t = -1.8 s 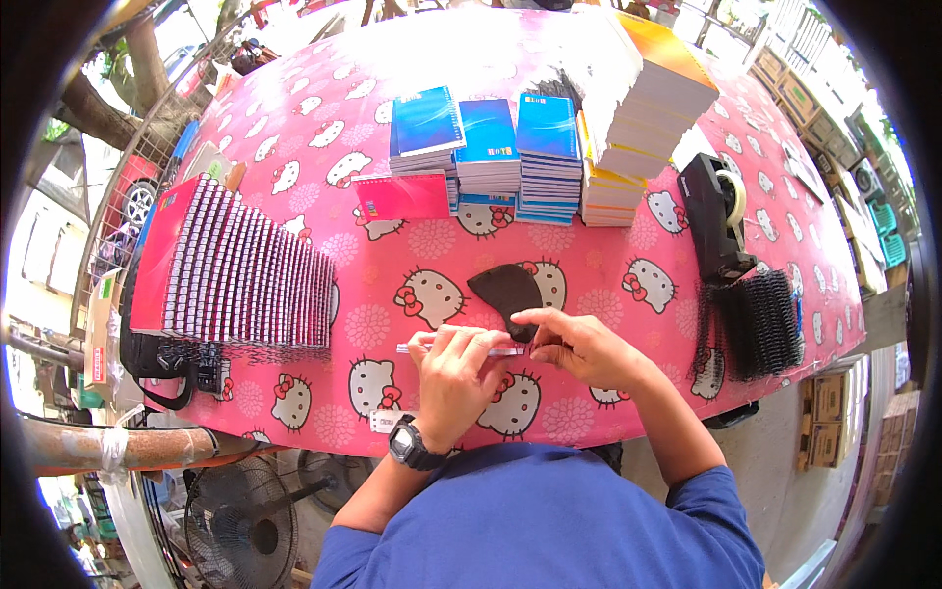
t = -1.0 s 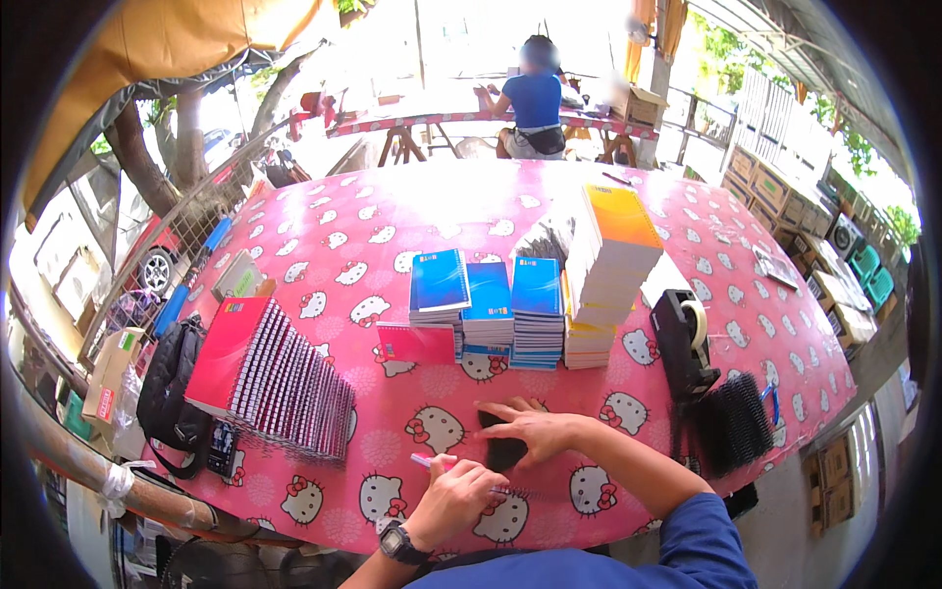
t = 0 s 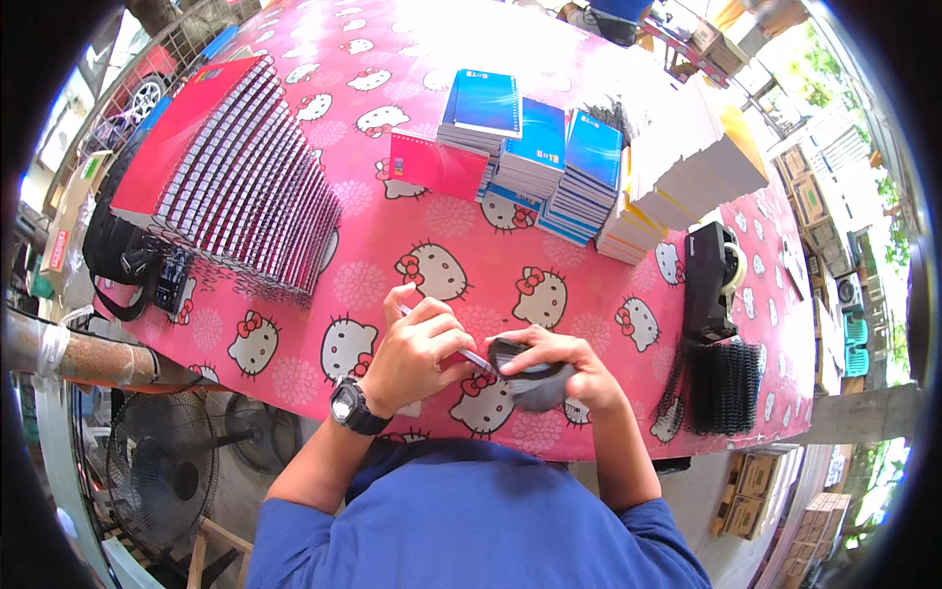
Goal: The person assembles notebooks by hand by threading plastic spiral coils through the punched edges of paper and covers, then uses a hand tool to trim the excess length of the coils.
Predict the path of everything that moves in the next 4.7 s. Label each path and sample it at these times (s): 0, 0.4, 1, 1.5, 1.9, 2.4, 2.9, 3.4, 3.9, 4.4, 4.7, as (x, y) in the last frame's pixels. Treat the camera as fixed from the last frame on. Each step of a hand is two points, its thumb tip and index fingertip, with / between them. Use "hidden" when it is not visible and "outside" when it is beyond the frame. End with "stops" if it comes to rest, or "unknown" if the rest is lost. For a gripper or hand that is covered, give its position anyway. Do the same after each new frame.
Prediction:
red spiral notebook: (453, 345) (443, 337) (461, 346) (464, 347) (479, 334) (453, 345) (108, 109) (169, 135) stops
red spiral notebook: (437, 166) (437, 166) (437, 166) (437, 166) (437, 166) (437, 166) (437, 166) (437, 166) (400, 168) (430, 340) (472, 355)
black rubber pad: (530, 377) (521, 352) (492, 315) (493, 291) stops
black spiral coil: hidden hidden (505, 369) (485, 357) (501, 329) (455, 336) (106, 74) (167, 110) hidden hidden hidden
left hand: (473, 365)/(466, 350) (469, 345)/(427, 276) (462, 354)/(431, 320) (468, 355)/(440, 322) (485, 339)/(474, 317) (471, 345)/(455, 322) (89, 158)/(81, 167) (125, 166)/(142, 132) (279, 371)/(173, 374) (415, 344)/(414, 313) (448, 357)/(474, 344)
right hand: (543, 380)/(508, 351) (543, 368)/(502, 342) (498, 340)/(485, 322) (482, 311)/(502, 269) (482, 335)/(493, 310) (465, 347)/(476, 326) (349, 64)/(371, 14) (244, 62)/(268, 61) (431, 172)/(427, 165) (473, 340)/(474, 342) (522, 331)/(516, 326)

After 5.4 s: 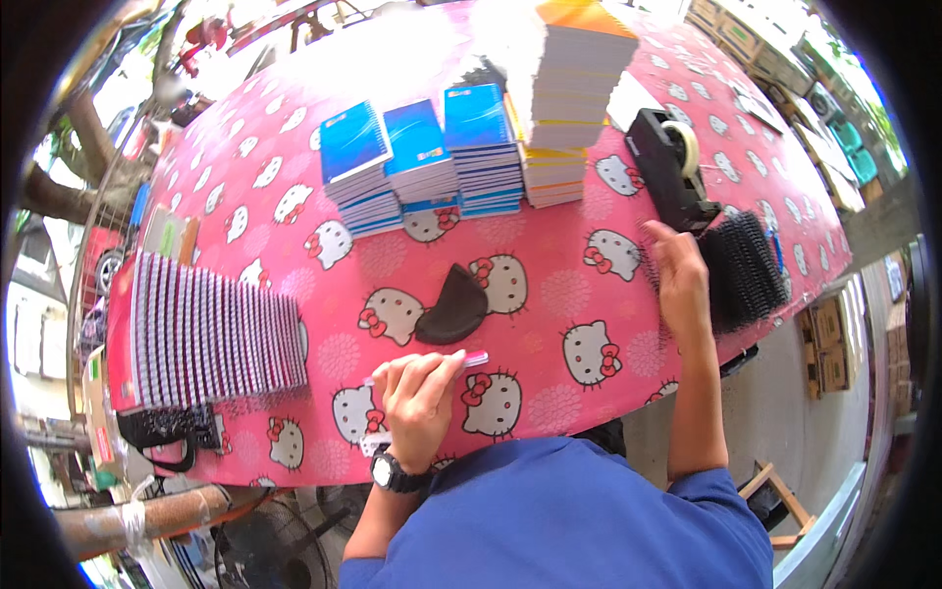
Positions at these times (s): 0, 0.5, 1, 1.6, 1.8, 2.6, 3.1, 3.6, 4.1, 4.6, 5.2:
red spiral notebook: (434, 368) (425, 367) (421, 369) (407, 372) (408, 370) (434, 372) (411, 366) (437, 365) (430, 364) (446, 360) (416, 360)
black rubber pad: (453, 308) (453, 308) (453, 308) (458, 304) (465, 310) (510, 363) (480, 359) (465, 334) (447, 335) (454, 295) (457, 290)
black spiral coil: (652, 272) (510, 341) (505, 346) (536, 371) (533, 378) (535, 386) (537, 391) (526, 373) (498, 370) (471, 357) (426, 339)
left hand: (460, 368)/(462, 356) (459, 371)/(466, 353) (468, 372)/(468, 348) (509, 375)/(491, 365) (512, 388)/(493, 363) (467, 378)/(452, 370) (445, 368)/(398, 332) (448, 372)/(413, 354) (445, 372)/(410, 353) (448, 363)/(413, 345) (415, 359)/(390, 362)
right hand: (650, 253)/(646, 238) (520, 340)/(508, 332) (515, 350)/(497, 340) (466, 325)/(448, 268) (474, 332)/(454, 284) (507, 382)/(489, 349) (482, 372)/(470, 339) (468, 358)/(462, 326) (441, 373)/(431, 341) (439, 325)/(443, 282) (414, 355)/(405, 327)

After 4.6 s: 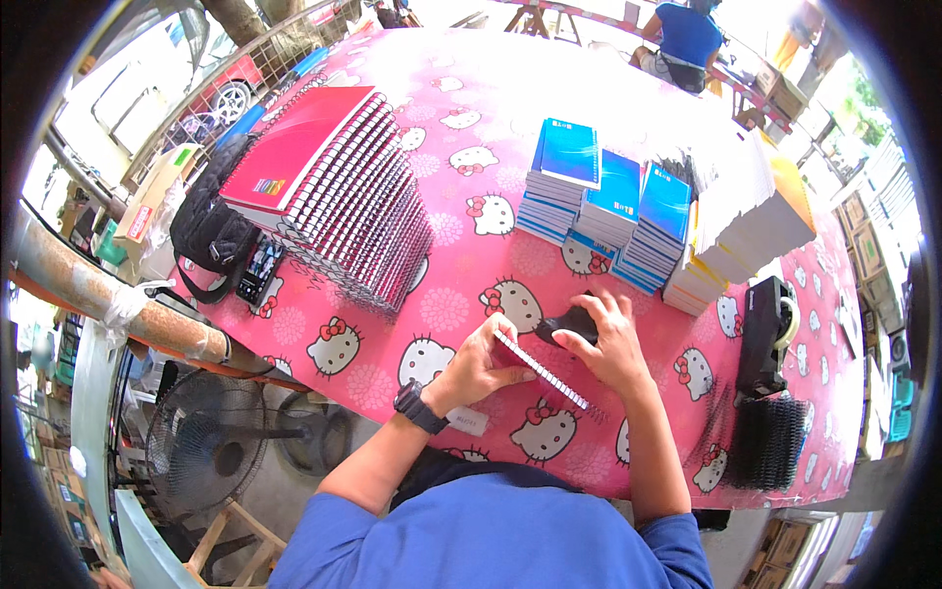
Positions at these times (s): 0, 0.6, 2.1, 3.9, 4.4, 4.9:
red spiral notebook: (536, 371) (534, 356) (264, 112) (296, 139) stops
black spiral coil: (553, 381) (550, 345) (313, 135) hidden hidden hidden
left hand: (532, 375)/(515, 343) (525, 355)/(508, 344) (242, 141)/(221, 131) (292, 296)/(245, 288) (398, 364)/(389, 356) (718, 160)/(708, 166)
right hand: (550, 341)/(570, 310) (536, 350)/(545, 326) (358, 46)/(365, 42) (647, 353)/(647, 346) (632, 173)/(631, 165) (819, 241)/(784, 233)

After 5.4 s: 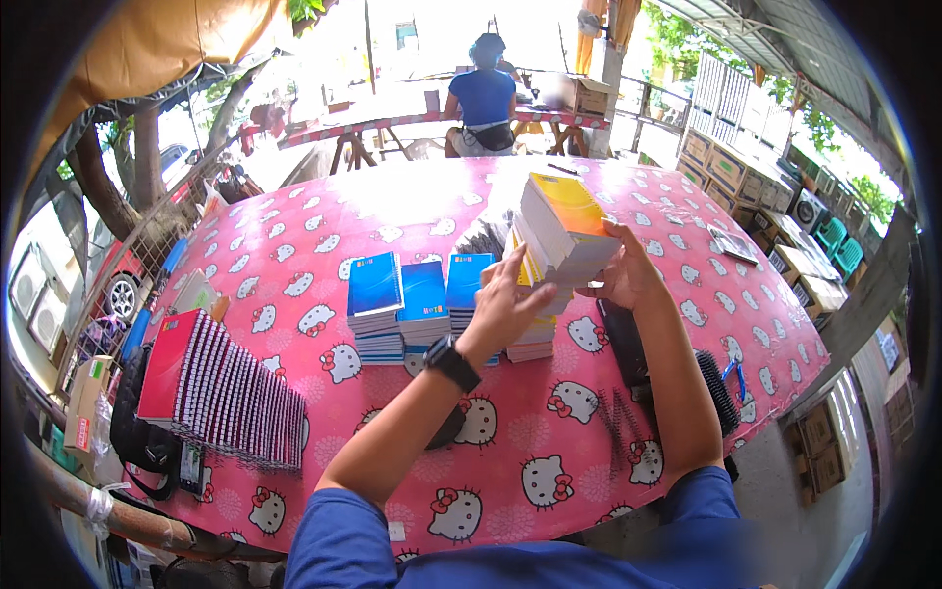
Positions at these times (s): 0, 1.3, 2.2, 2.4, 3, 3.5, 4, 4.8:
stack of yellow unbound notebooks: (567, 228) (512, 416) (494, 442) (496, 439) (496, 440) (457, 385) (484, 412) (488, 404)
left hand: (550, 289)/(527, 253) (457, 461)/(411, 402) (478, 451)/(452, 429) (470, 451)/(442, 421) (475, 448)/(442, 417) (398, 432)/(376, 373) (466, 462)/(486, 406) (465, 448)/(498, 406)
right hand: (608, 218)/(578, 231) (579, 440)/(535, 413) (546, 454)/(522, 441) (556, 452)/(533, 437) (551, 458)/(527, 442) (553, 414)/(555, 368) (536, 403)/(533, 361) (528, 379)/(529, 362)

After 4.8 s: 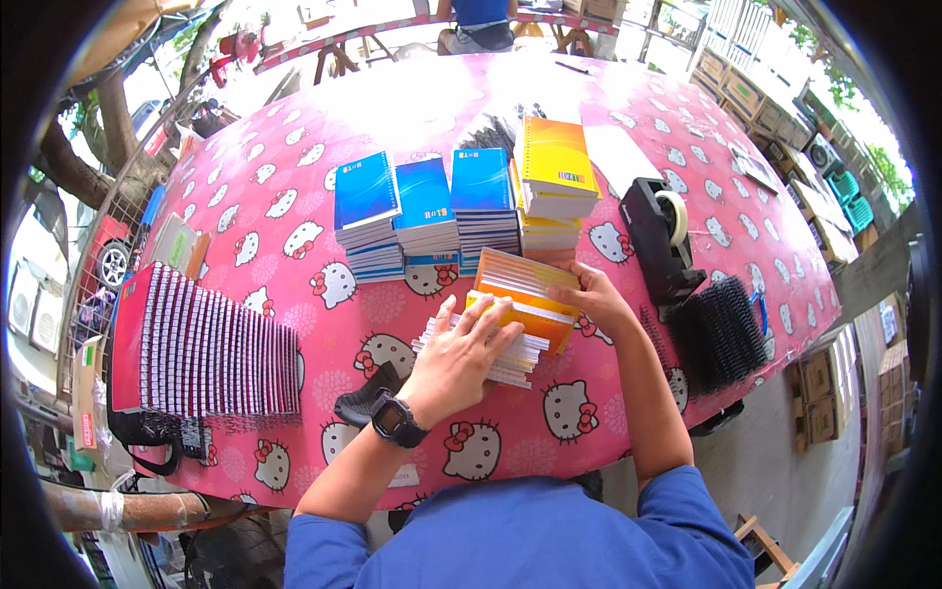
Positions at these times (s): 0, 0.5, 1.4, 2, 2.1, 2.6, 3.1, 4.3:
stack of yellow unbound notebooks: (503, 321) (512, 323) (499, 318) (476, 302) (475, 302) stops
left hand: (479, 373)/(516, 325) (479, 379)/(521, 333) (496, 361)/(510, 283) (455, 358)/(392, 302) (462, 357)/(413, 299) (462, 352)/(424, 298) (458, 358)/(417, 312) (473, 433)/(478, 404)
right hand: (548, 292)/(547, 272) (557, 325)/(561, 278) (490, 275)/(486, 258) (532, 311)/(555, 263) (499, 334)/(534, 265) (502, 333)/(520, 275) (498, 347)/(520, 287) (492, 392)/(493, 378)

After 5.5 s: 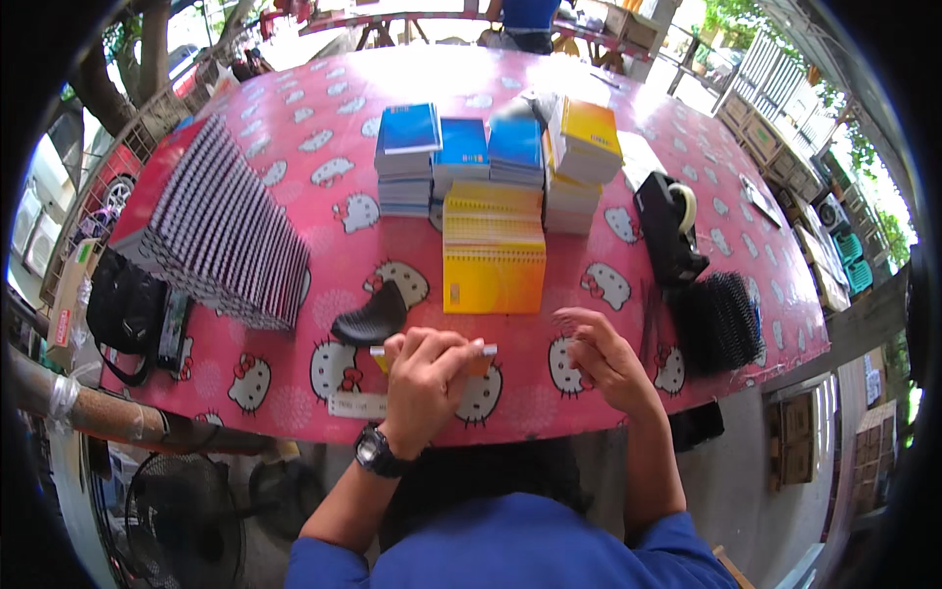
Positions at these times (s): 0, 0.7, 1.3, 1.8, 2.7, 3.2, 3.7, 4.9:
black rubber pad: (371, 317) (371, 317) (371, 317) (403, 290) (548, 349) (531, 364) (510, 351) (644, 275)
yellow notebook: (434, 356) (442, 364) (440, 365) (441, 369) (451, 362) (454, 376) (451, 363) (474, 370)
black spiral coil: hidden (527, 363) (544, 370) (546, 402) (533, 408) (530, 408) (531, 393) (490, 360)
left hand: (472, 360)/(479, 347) (489, 371)/(489, 359) (502, 383)/(497, 363) (491, 401)/(498, 380) (486, 380)/(469, 366) (479, 388)/(473, 348) (446, 368)/(429, 325) (448, 352)/(458, 329)
right hand: (577, 350)/(562, 326) (522, 369)/(513, 355) (495, 350)/(449, 331) (429, 313)/(416, 291) (567, 368)/(559, 350) (544, 378)/(526, 360) (529, 367)/(509, 343) (627, 306)/(630, 286)

